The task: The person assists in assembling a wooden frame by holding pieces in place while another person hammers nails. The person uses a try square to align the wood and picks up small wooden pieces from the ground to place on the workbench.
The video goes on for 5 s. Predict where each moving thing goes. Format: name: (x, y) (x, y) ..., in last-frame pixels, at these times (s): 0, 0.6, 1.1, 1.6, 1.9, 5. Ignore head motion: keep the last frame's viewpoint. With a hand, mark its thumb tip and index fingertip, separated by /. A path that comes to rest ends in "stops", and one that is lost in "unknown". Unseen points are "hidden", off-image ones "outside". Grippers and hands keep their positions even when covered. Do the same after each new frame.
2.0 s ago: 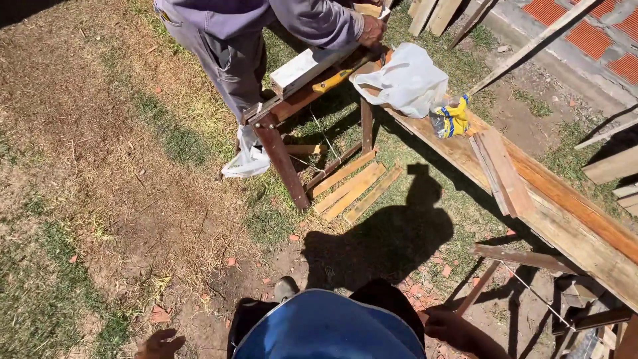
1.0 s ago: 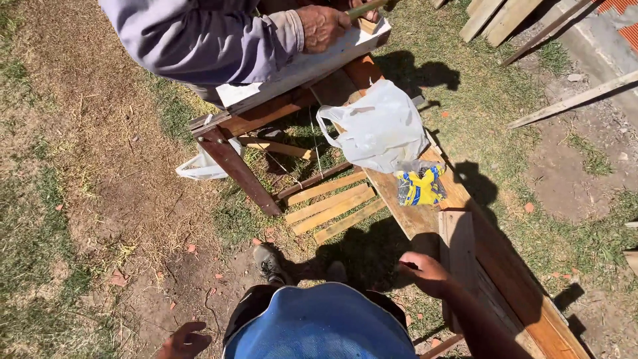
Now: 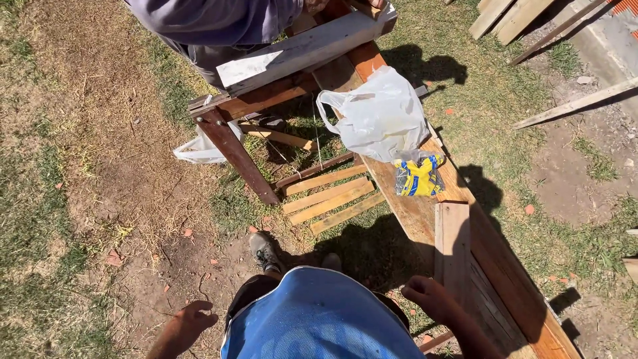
left hand: (216, 317)/(212, 308) (213, 312)/(209, 303) (212, 325)/(208, 316) (222, 330)/(218, 321) (226, 327)/(221, 319) unknown

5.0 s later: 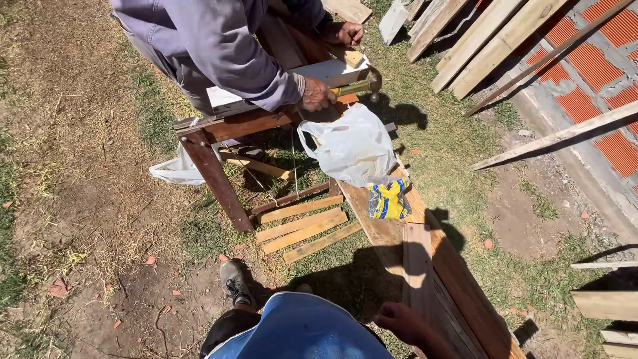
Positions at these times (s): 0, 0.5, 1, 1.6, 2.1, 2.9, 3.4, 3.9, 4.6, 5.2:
short pale wooden boards: (418, 279) (418, 279) (418, 279) (418, 279) (418, 279) (420, 278) (419, 277) (426, 280) (438, 279) (436, 264)
right hand: (374, 318)/(386, 323) (375, 312)/(381, 318) (375, 302)/(381, 307) (369, 299)/(374, 305) (354, 285)/(360, 292) (399, 292)/(408, 300) (406, 289)/(435, 258) (414, 293)/(439, 255) (434, 295)/(452, 260) (386, 280)/(387, 265)

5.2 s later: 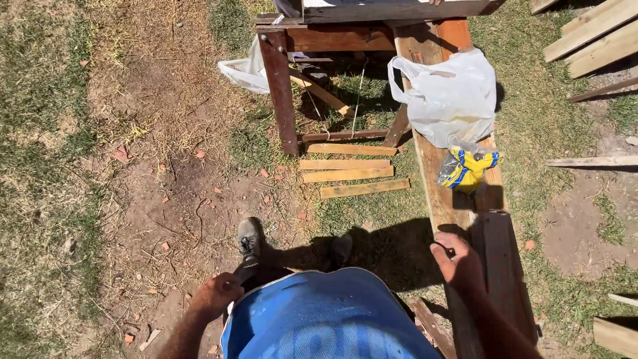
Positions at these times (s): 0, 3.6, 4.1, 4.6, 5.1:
thin weathered wooden slat: (364, 188) (309, 225) (364, 241) (418, 303) (457, 307)
right hand: (435, 247)/(439, 233) (345, 233)/(348, 230) (400, 295)/(413, 272) outside outside

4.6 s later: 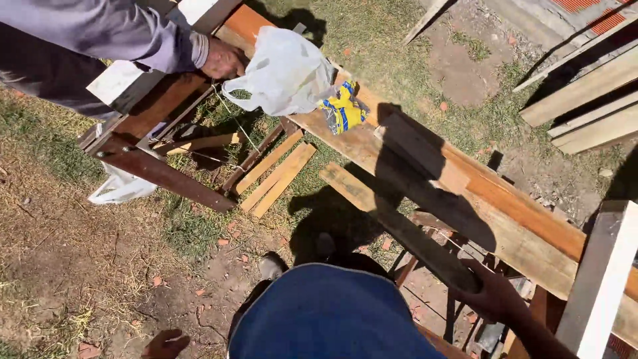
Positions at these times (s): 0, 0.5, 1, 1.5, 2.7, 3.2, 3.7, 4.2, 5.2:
thin weathered wooden slat: (399, 227) (427, 200) (400, 177) (387, 165) hidden hidden hidden hidden hidden
metal try square with wooden handle: hidden hidden hidden (130, 15) (130, 15) (130, 15) (130, 15) (130, 15) (143, 26)
left hand: (188, 333)/(187, 329) (210, 354)/(202, 348) (272, 356)/(263, 350) outside (149, 98)/(99, 83) (154, 91)/(116, 78) (159, 93)/(121, 83) (126, 50)/(120, 71) (136, 53)/(133, 66)
right hand: (450, 292)/(457, 263) (456, 250)/(467, 227) (449, 219)/(452, 203) unknown

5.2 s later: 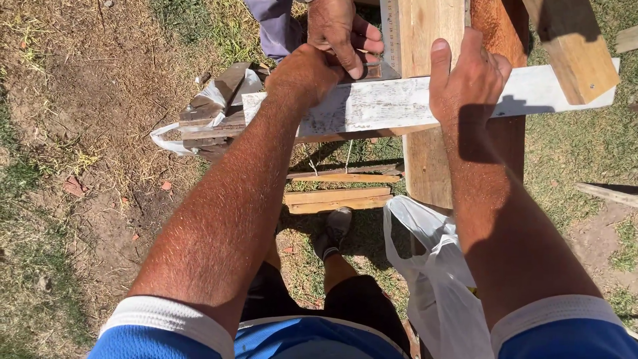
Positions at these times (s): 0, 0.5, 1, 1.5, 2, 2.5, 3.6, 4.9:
metal try square with wooden handle: (390, 55) (389, 53) (389, 51) (388, 41) stops
left hand: (344, 69)/(324, 65) (331, 70)/(353, 68) (335, 76)/(351, 71) (345, 78)/(353, 71) (346, 76)/(353, 71) (345, 78)/(354, 69) (346, 79)/(354, 71) (348, 74)/(360, 69)

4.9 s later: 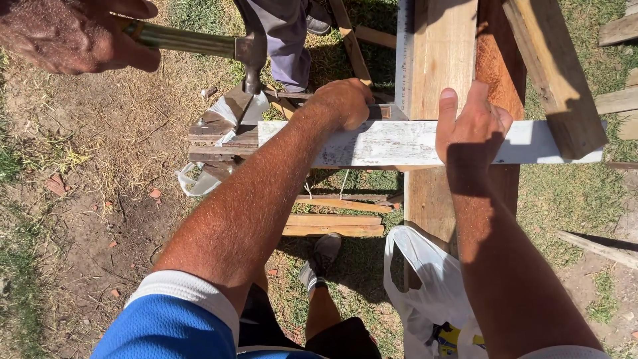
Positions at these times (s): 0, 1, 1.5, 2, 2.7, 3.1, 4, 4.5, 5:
left hand: (358, 110)/(370, 107) (386, 104)/(373, 105) (424, 145)/(387, 113) (412, 177)/(386, 114) stops

